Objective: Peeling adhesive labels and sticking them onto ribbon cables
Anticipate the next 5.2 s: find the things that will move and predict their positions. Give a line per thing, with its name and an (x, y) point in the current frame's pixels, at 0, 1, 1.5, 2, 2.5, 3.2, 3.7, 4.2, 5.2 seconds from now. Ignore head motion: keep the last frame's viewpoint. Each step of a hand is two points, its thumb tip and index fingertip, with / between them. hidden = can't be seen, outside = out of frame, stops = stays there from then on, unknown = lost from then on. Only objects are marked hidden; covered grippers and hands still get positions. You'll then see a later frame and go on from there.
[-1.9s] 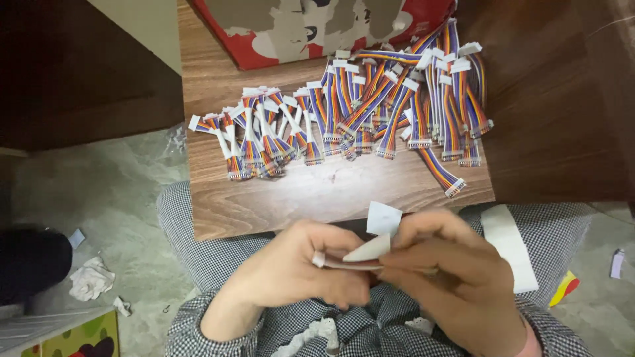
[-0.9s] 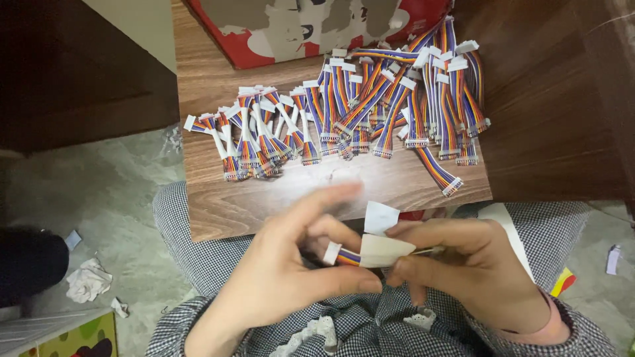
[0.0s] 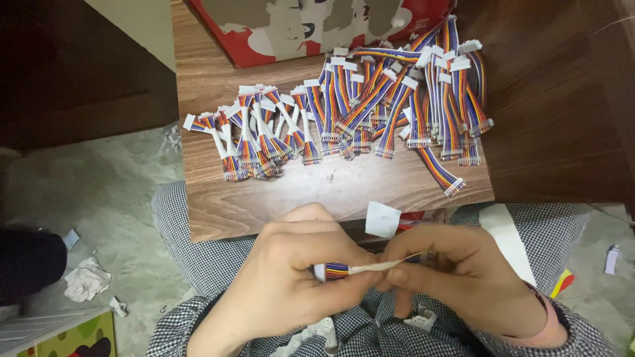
rainbow ribbon cable: (373, 267) (367, 261) (364, 263) (373, 268) (382, 276) (379, 278) (312, 223) hidden hidden
white adhesive label: (373, 267) (361, 262) (360, 263) (369, 269) (384, 276) (375, 280) (312, 224) hidden hidden
bunch of labelled ribbon cables: (255, 134) (255, 134) (255, 134) (255, 134) (255, 134) (255, 134) (255, 134) (263, 134) (275, 129)
left hand: (372, 282)/(374, 273) (363, 276)/(367, 257) (360, 275)/(370, 258) (373, 285)/(377, 268) (382, 295)/(366, 285) (382, 304)/(348, 291) (303, 209)/(317, 205) (281, 120)/(194, 88) (290, 117)/(249, 85)
right hand: (396, 275)/(384, 266) (389, 272)/(379, 259) (382, 273)/(373, 257) (395, 271)/(389, 262) (400, 272)/(401, 263) (398, 288)/(395, 269) (401, 252)/(395, 232) (441, 213)/(437, 201) (423, 200)/(414, 192)

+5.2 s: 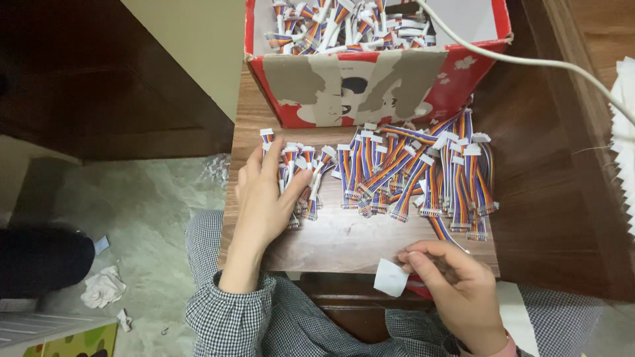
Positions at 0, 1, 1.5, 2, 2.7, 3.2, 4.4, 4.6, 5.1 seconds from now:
rainbow ribbon cable: (411, 188) (411, 188) (411, 188) (399, 179) (376, 224) (364, 278) (444, 266) (429, 277) (430, 276)
left hand: (309, 172)/(280, 142) (316, 171)/(308, 152) (303, 163)/(298, 145) (291, 188)/(285, 174) (352, 247)/(339, 197) (360, 265)/(366, 232) (382, 280)/(389, 270) (382, 276)/(384, 266) (373, 303)/(373, 258)
right hand: (414, 261)/(407, 251) (407, 256)/(400, 247) (394, 200)/(402, 191) (401, 195)/(409, 170) (394, 235)/(390, 210) (379, 289)/(369, 283) (447, 280)/(440, 275) (435, 286)/(421, 283) (434, 287)/(423, 282)

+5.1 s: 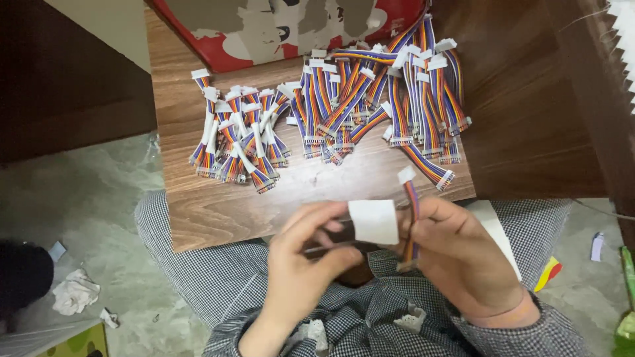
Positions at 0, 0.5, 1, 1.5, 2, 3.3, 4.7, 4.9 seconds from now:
bunch of labelled ribbon cables: (239, 134) (239, 134) (239, 134) (239, 134) (239, 134) (239, 134) (246, 148) (240, 128)
rainbow ribbon cable: (413, 218) (361, 229) (355, 224) (347, 240) (354, 264) (365, 274) hidden hidden
white adhesive label: (374, 221) (359, 235) (349, 228) (351, 245) (343, 246) (368, 275) hidden hidden
left hand: (356, 258)/(348, 209) (363, 250)/(358, 237) (363, 237)/(353, 233) (347, 214)/(345, 228) (347, 270)/(356, 262) (365, 281)/(360, 265) (261, 135)/(213, 138) (264, 148)/(210, 101)
right hand: (419, 227)/(406, 225) (381, 249)/(374, 217) (376, 255)/(367, 225) (364, 261)/(360, 251) (372, 275)/(364, 265) (378, 279)/(374, 277) (371, 212)/(363, 207) (370, 217)/(363, 208)

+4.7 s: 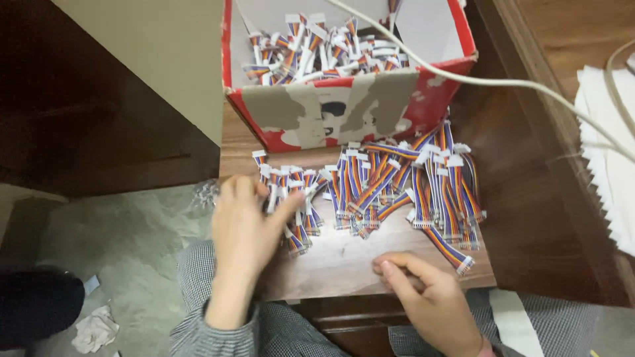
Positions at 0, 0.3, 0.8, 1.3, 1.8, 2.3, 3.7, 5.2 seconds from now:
bunch of labelled ribbon cables: (286, 203) (282, 185) (249, 191) outside hidden hidden hidden hidden
label backing strip: (514, 319) (514, 319) (514, 319) (514, 319) (530, 354) (409, 319) (337, 333) (300, 328)
left hand: (301, 196)/(262, 193) (300, 205)/(264, 164) (255, 209)/(229, 152) (340, 3)/outside (381, 3)/(371, 12) (394, 295)/(399, 293) (337, 313)/(334, 301) (268, 263)/(270, 262)
right hand: (385, 272)/(378, 266) (384, 277)/(379, 267) (419, 303)/(413, 293) unknown

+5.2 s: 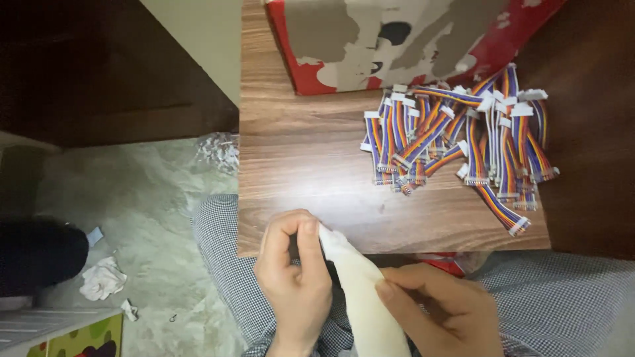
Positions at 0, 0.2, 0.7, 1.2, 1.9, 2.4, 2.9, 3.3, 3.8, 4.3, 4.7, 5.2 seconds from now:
label backing strip: (367, 302) (388, 289) (390, 263) (379, 261) (427, 282) (438, 239) (447, 286) (416, 279) (400, 264) (397, 251) (404, 244) (424, 258)
white adhesive label: (328, 240) (231, 193) (230, 128) (230, 70) stops
white adhesive label: hidden hidden hidden hidden hidden hidden hidden (374, 227) (204, 112) (220, 103) (232, 97) (232, 97)
left hand: (310, 225)/(313, 224) (215, 189)/(217, 189) (204, 50)/(198, 55) (275, 96)/(248, 88) (389, 246)/(377, 215) (396, 272)/(398, 259) (392, 258)/(395, 244) (364, 234)/(365, 228) (187, 129)/(184, 133) (260, 97)/(239, 99) (360, 214)/(362, 198) (389, 243)/(387, 230)
right hand: (384, 298)/(381, 288) (410, 287)/(403, 274) (418, 268)/(415, 261) (412, 266)/(406, 260) (410, 275)/(403, 236) (401, 278)/(400, 267) (408, 273)/(406, 255) (397, 278)/(398, 262) (426, 265)/(421, 259) (416, 259)/(414, 248) (404, 249)/(394, 236) (393, 258)/(391, 238)

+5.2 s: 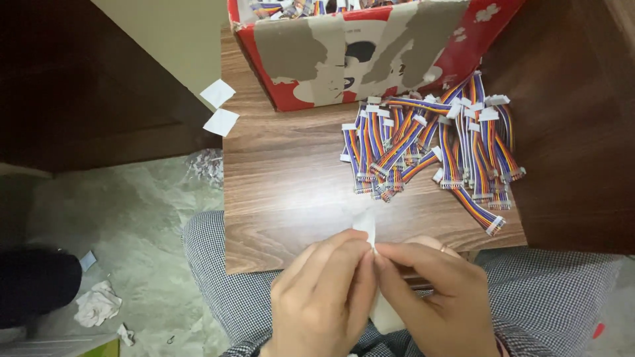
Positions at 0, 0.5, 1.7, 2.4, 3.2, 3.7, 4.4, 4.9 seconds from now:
label backing strip: (380, 283) (380, 290) (379, 257) (376, 264) (392, 299) (375, 294) (381, 272) (368, 264)
white adhesive label: hidden hidden hidden hidden hidden (369, 250) (271, 187) (218, 154)
left hand: (370, 259)/(366, 247) (362, 263)/(363, 238) (200, 57)/(193, 62) (288, 165)/(288, 155) (381, 265)/(381, 256) (353, 244)/(356, 243) (216, 147)/(213, 149) (287, 196)/(279, 180)
right hand: (377, 272)/(374, 253) (382, 272)/(373, 256) (402, 262)/(399, 257) (397, 256)/(391, 243) (389, 282)/(381, 261) (380, 276)/(370, 260) (401, 267)/(395, 249) (395, 263)/(383, 247)

